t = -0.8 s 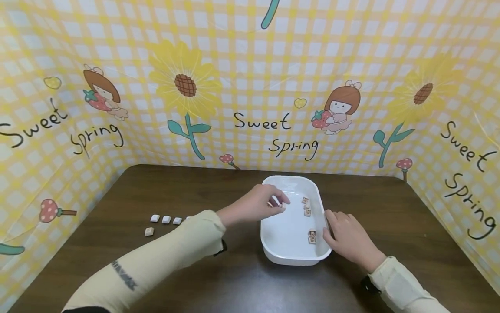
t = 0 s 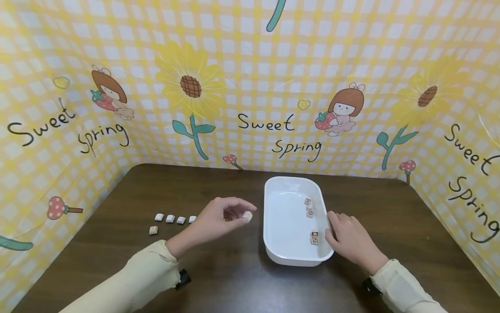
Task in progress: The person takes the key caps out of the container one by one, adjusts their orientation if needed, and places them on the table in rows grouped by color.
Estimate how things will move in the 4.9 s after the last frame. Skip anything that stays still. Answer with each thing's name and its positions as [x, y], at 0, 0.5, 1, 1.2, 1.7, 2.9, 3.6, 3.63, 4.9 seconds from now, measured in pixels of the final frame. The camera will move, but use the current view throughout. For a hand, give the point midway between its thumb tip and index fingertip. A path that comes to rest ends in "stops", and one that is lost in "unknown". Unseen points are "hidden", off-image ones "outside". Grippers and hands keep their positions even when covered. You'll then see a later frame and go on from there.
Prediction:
beige keycap: [248, 216] [211, 216] [170, 214] [161, 222] [161, 229] [164, 229] hidden hidden [164, 229]
left hand: [244, 215] [205, 217] [165, 214] [156, 222] [155, 228] [158, 230] [227, 191] [234, 190] [300, 199]

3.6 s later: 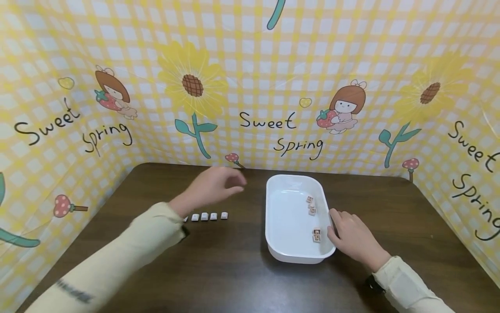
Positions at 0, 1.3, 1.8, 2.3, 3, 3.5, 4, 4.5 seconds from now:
beige keycap: [310, 200] hidden hidden [299, 192] [257, 211] [228, 211] [175, 215] [175, 224]
left hand: [236, 188] [302, 197] [304, 192] [292, 195] [253, 211] [222, 212] [170, 216] [169, 225]

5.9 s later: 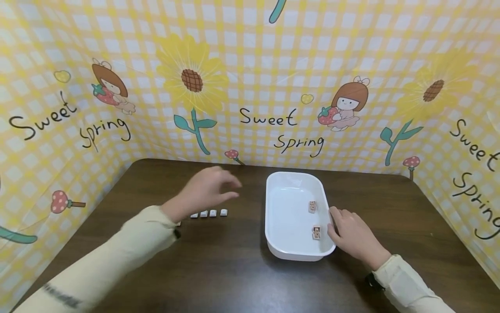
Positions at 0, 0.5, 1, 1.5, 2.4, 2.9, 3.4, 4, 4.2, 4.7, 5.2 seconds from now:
beige keycap: [312, 204] [312, 204] [312, 204] [313, 205] [297, 192] [262, 206] [213, 210] [181, 216] [184, 222] stops
left hand: [231, 192] [304, 187] [304, 197] [302, 200] [290, 193] [257, 207] [208, 211] [176, 216] [177, 221] stops

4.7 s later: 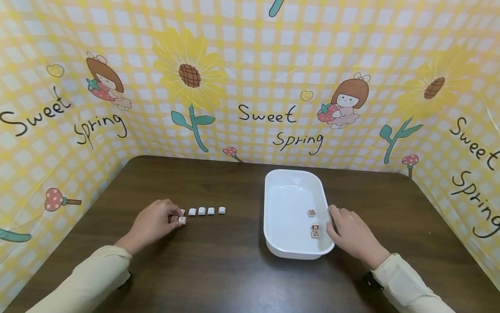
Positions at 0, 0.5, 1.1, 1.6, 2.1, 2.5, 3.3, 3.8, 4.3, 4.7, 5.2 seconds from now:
beige keycap: [311, 212] [311, 212] [311, 212] [311, 212] [311, 212] [309, 205] [304, 189] [259, 205] [204, 208] [195, 219] [196, 219]
left hand: [174, 220] [177, 219] [182, 212] [272, 193] [304, 202] [303, 209] [295, 191] [254, 206] [198, 208] [188, 219] [188, 219]

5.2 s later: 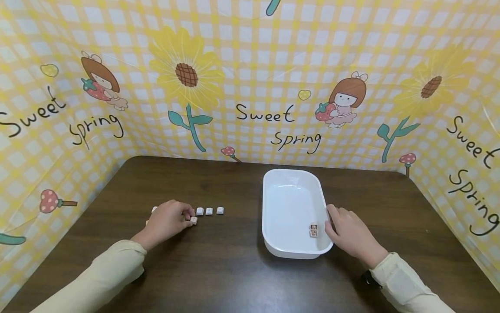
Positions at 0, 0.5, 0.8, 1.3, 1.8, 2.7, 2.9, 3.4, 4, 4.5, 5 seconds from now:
beige keycap: [313, 227] [313, 227] [313, 227] [313, 227] [313, 227] [311, 207] [299, 211] [251, 217] [198, 216] [201, 220] [202, 221]
left hand: [186, 219] [187, 213] [236, 197] [304, 215] [304, 221] [302, 208] [292, 213] [247, 221] [192, 219] [194, 221] [196, 221]

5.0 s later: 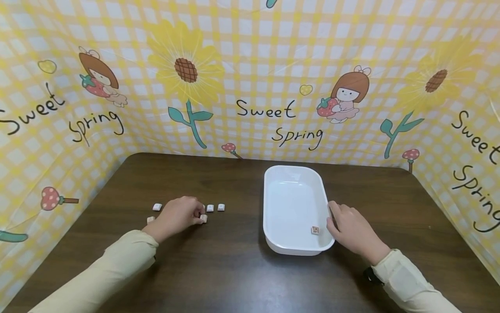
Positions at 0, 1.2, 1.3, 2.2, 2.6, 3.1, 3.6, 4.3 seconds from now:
beige keycap: [315, 230] [315, 230] [315, 230] [297, 216] [287, 207] [246, 213] [224, 213] [213, 214]
left hand: [197, 218] [308, 221] [309, 223] [304, 201] [281, 209] [240, 214] [221, 213] [208, 212]

